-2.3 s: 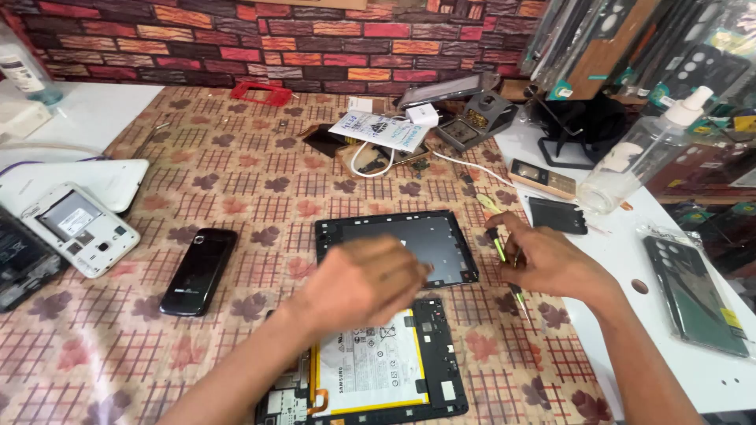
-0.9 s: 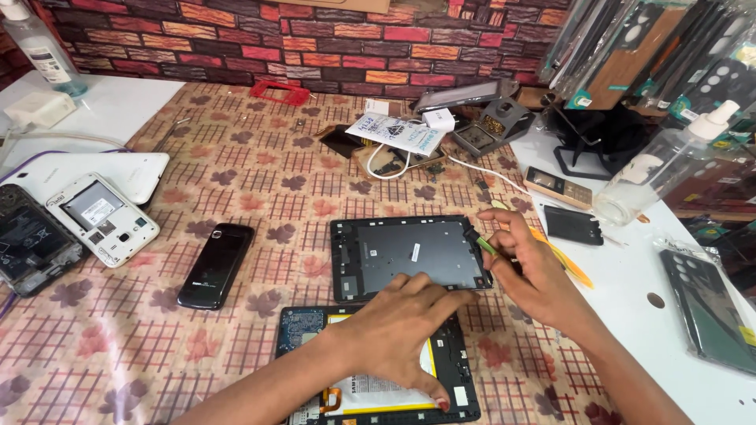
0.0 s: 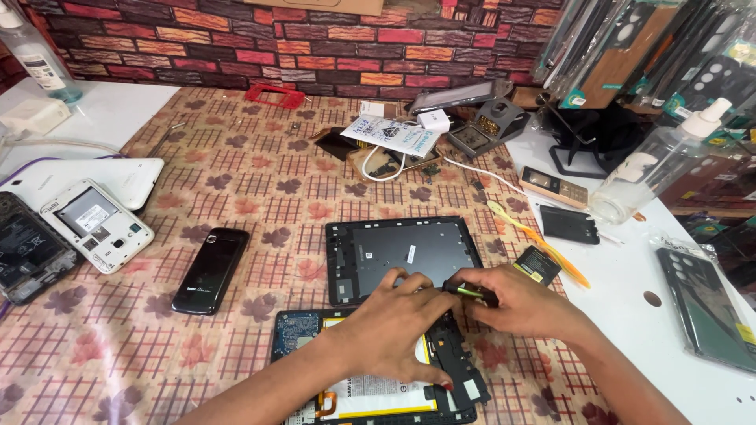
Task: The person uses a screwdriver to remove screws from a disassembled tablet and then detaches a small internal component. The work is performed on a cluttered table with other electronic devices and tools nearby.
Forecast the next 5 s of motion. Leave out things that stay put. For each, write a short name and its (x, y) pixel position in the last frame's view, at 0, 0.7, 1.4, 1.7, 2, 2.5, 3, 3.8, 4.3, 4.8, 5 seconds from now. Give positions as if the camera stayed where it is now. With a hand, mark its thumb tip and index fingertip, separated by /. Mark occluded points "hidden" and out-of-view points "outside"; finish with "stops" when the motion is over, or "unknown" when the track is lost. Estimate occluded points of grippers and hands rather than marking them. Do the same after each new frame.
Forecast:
green and black screwdriver: (475, 294) (461, 311) (454, 312) (455, 308) (447, 226) (396, 211) (397, 216) (473, 247) (459, 258) stops
left hand: (446, 390)/(448, 302) (399, 280)/(398, 269) (431, 394)/(433, 362) (446, 402)/(436, 363) (433, 399)/(420, 379) (453, 400)/(454, 369) (450, 410)/(443, 365) (423, 354)/(405, 321) (412, 315)/(420, 303) (418, 315)/(422, 303) (415, 316)/(422, 311)
right hand: (468, 313)/(452, 296) (457, 362)/(427, 303) (457, 359)/(440, 306) (455, 352)/(447, 304) (457, 251)/(429, 210) (392, 222)/(414, 160) (389, 224)/(406, 176) (471, 248)/(498, 203) (452, 263)/(480, 217) (449, 270)/(478, 222) (449, 269)/(479, 221)

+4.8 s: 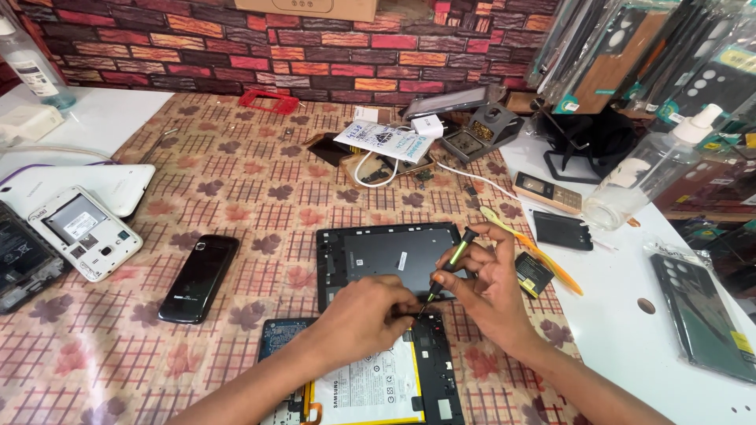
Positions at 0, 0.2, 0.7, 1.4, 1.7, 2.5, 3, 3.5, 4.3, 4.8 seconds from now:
green and black screwdriver: (448, 267) (449, 267) (451, 267) (456, 268) (458, 269) (455, 276) (446, 285) (453, 271) stops
right hand: (439, 278)/(468, 230) (439, 277)/(469, 228) (443, 274)/(472, 228) (450, 276)/(481, 228) (450, 279)/(483, 230) (452, 284)/(478, 232) (444, 291)/(463, 240) (451, 278)/(478, 230) (449, 270)/(472, 238) (449, 279)/(472, 232)

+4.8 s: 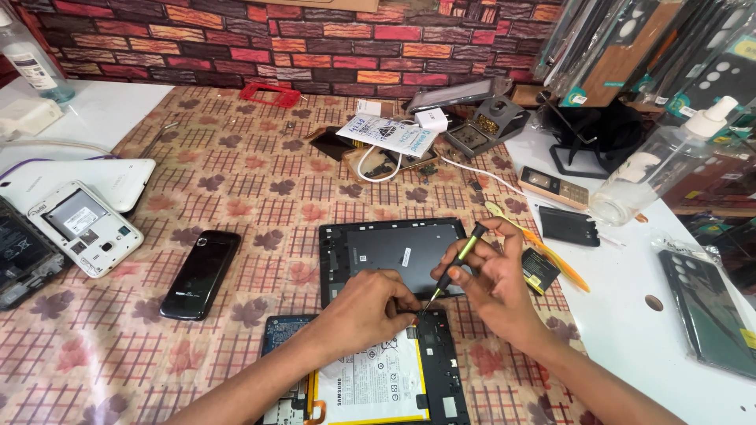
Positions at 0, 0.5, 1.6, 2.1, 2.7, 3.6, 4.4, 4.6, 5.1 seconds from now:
green and black screwdriver: (454, 266) (443, 267) (452, 269) (452, 266) (454, 266) (457, 267) (448, 276) stops
right hand: (453, 274)/(476, 227) (446, 285)/(452, 239) (452, 278)/(474, 230) (451, 271)/(472, 224) (454, 274)/(480, 224) (457, 279)/(485, 227) (450, 288)/(469, 242) (450, 288)/(469, 242) (438, 297)/(454, 256)

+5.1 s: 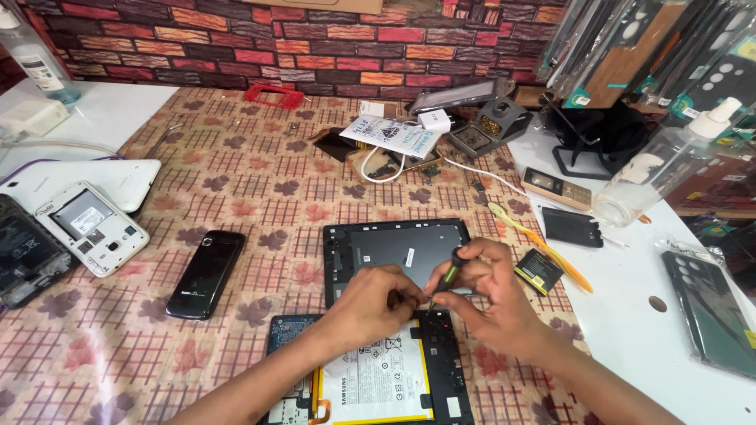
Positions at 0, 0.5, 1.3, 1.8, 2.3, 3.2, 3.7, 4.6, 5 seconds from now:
green and black screwdriver: (448, 279) (446, 272) (441, 273) (444, 278) (448, 274) (429, 258) (390, 242) (457, 256) (451, 273)
left hand: (405, 308)/(417, 303) (409, 320)/(418, 306) (408, 321)/(414, 307) (408, 321)/(413, 311) (443, 402)/(450, 375) (433, 415)/(451, 404) (431, 410)/(438, 403) (417, 295)/(404, 292) (412, 315)/(418, 304)
right hand: (439, 296)/(455, 255) (447, 276)/(463, 245) (446, 288)/(465, 256) (444, 298)/(454, 253) (426, 291)/(460, 240) (431, 277)/(436, 219) (391, 256)/(408, 200) (450, 259)/(469, 214) (442, 271)/(461, 226)

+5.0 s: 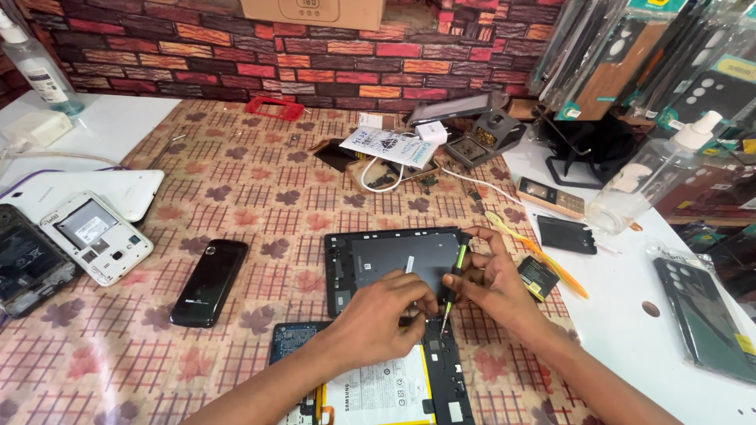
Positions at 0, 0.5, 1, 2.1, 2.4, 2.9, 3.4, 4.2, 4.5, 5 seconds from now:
green and black screwdriver: (455, 281) (451, 296) (452, 297) (452, 298) (453, 298) (461, 290) (466, 287) (470, 299) (467, 312) (464, 315)
left hand: (418, 322)/(424, 312) (427, 371)/(430, 365) (433, 379)/(432, 369) (442, 369)/(438, 356) (442, 371)/(440, 362) (446, 368)/(449, 358) (446, 368)/(450, 356) (443, 381)/(451, 357) (440, 387)/(446, 365) (440, 387)/(446, 362)
right hand: (446, 279)/(464, 235) (442, 298)/(448, 247) (443, 301)/(446, 251) (443, 301)/(452, 246) (443, 298)/(456, 243) (452, 293)/(466, 235) (460, 298)/(477, 234) (464, 315)/(479, 246) (462, 332)/(470, 271) (458, 336)/(465, 284)

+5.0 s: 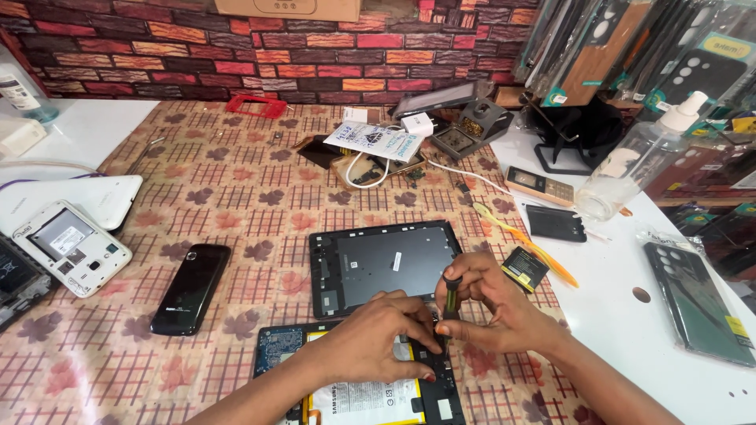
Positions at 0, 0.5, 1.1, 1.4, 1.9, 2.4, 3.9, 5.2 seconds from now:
green and black screwdriver: (450, 309) (458, 306) (457, 320) (464, 308) (453, 301) (447, 242) (386, 247) (427, 293)
left hand: (428, 383)/(434, 357) (425, 382)/(433, 357) (424, 382)/(433, 355) (427, 385)/(433, 358) (418, 314)/(421, 306) (426, 424)/(429, 413) unknown
right hand: (444, 331)/(449, 278) (451, 331)/(465, 275) (457, 341)/(466, 310) (469, 323)/(474, 281) (450, 329)/(461, 276) (448, 253)/(468, 199) (387, 253)/(400, 199) (420, 302)/(417, 247)

